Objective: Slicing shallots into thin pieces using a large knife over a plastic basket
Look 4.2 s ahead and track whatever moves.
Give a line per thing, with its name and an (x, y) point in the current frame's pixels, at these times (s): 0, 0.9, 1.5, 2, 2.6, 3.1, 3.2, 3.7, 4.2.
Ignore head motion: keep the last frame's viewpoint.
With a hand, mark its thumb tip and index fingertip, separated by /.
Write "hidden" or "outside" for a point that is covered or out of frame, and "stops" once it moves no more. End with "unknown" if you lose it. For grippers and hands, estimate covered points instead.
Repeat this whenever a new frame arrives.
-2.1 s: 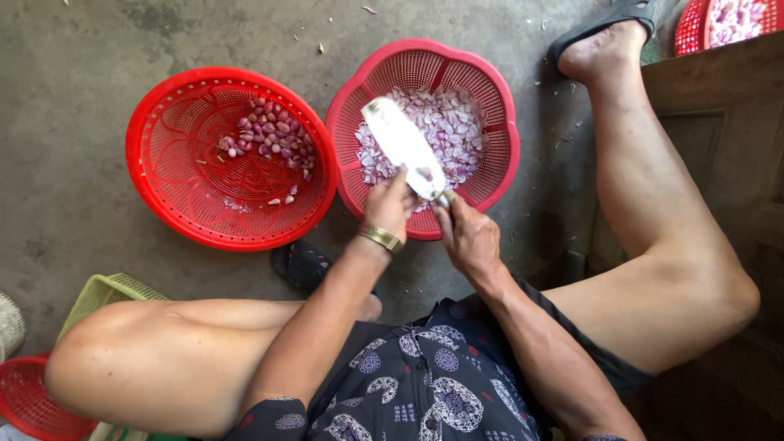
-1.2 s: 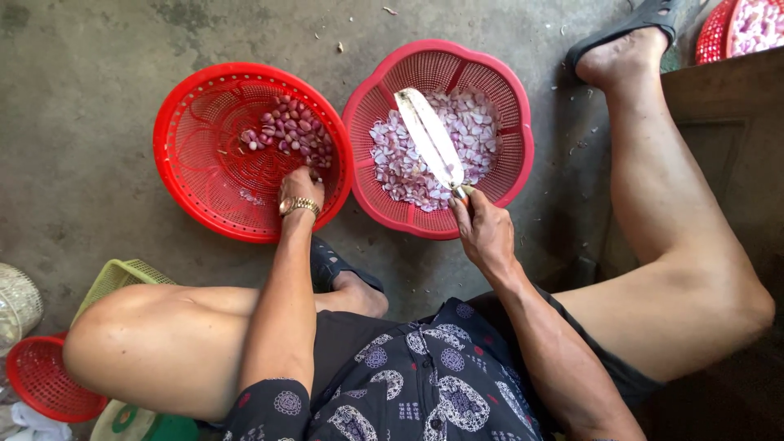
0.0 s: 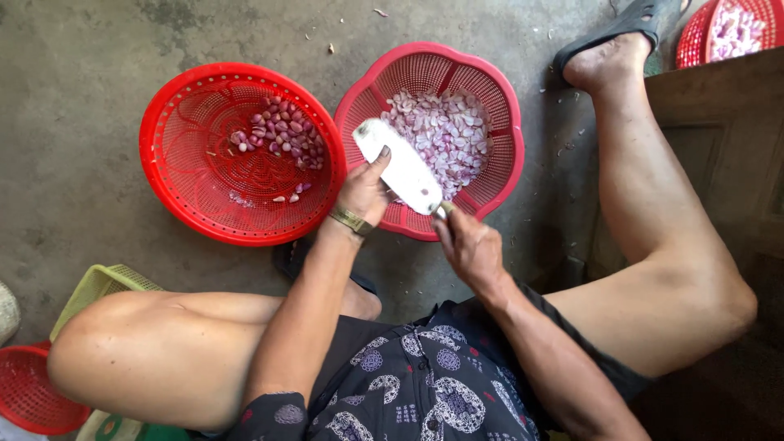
large slicing knife: (401, 168) (436, 137) (431, 138) (426, 142) (405, 163) (420, 142) (419, 149) (412, 158) (437, 136)
left hand: (387, 145)/(397, 154) (434, 179)/(432, 181) (304, 177)/(298, 170) (278, 148)/(280, 143) (389, 153)/(394, 167) (420, 168)/(426, 177) (412, 164)/(417, 168) (405, 155)/(410, 168) (338, 142)/(338, 139)
right hand: (433, 225)/(442, 211) (455, 199)/(461, 189) (449, 200)/(457, 194) (448, 200)/(454, 194) (438, 220)/(446, 202) (445, 205)/(455, 191) (446, 211)/(453, 195) (441, 216)/(451, 202) (454, 199)/(461, 189)

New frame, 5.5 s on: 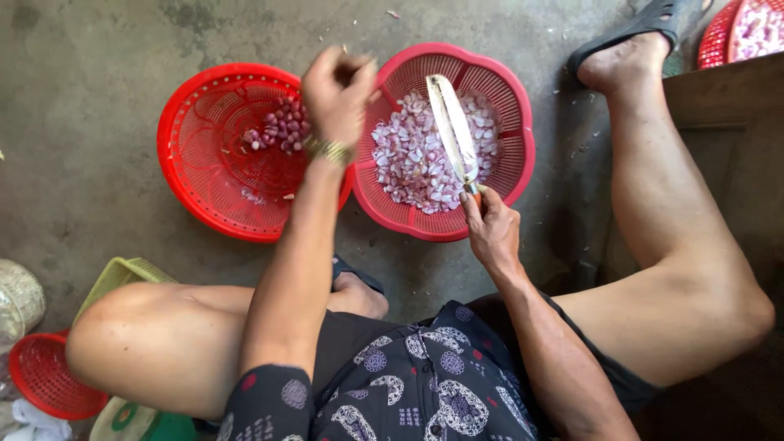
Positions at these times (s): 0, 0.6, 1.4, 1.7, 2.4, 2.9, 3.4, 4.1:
large slicing knife: (453, 131) (447, 131) (443, 134) (439, 137) (423, 152) (414, 157) (409, 164) (436, 143)
left hand: (373, 65)/(366, 71) (267, 123)/(268, 128) (298, 115)/(297, 115) (285, 192)/(287, 193) (379, 149)/(382, 157) (396, 152)/(404, 166) (409, 164)/(411, 167) (310, 153)/(312, 148)
right hand: (465, 195)/(470, 194) (460, 195)/(472, 212) (458, 196)/(476, 216) (458, 198)/(465, 203) (449, 211)/(456, 198) (444, 213)/(453, 198) (440, 221)/(448, 205) (456, 201)/(464, 193)

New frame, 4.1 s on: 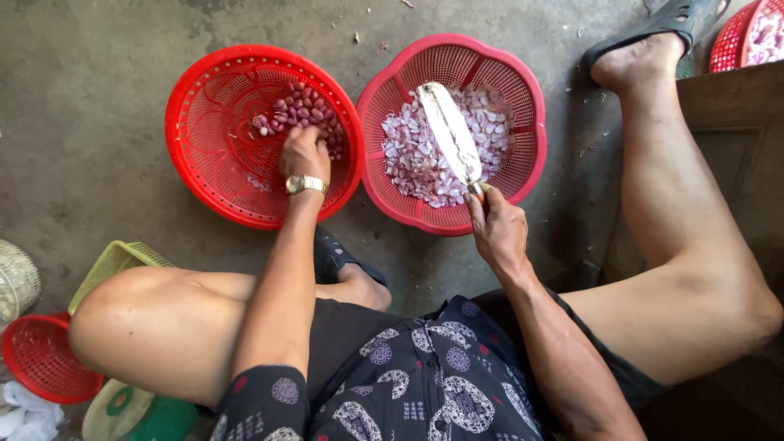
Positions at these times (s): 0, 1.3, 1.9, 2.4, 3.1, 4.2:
large slicing knife: (451, 136) (436, 143) (425, 160) (431, 149) (439, 145) (437, 149)
left hand: (320, 142)/(322, 137) (430, 160)/(438, 170) (413, 147)/(417, 160) (419, 151)/(422, 166) (440, 153)/(440, 157) (425, 143)/(431, 157)
right hand: (468, 196)/(476, 188) (461, 203)/(471, 186) (452, 220)/(461, 205) (457, 211)/(467, 197) (462, 208)/(472, 193) (461, 212)/(472, 200)

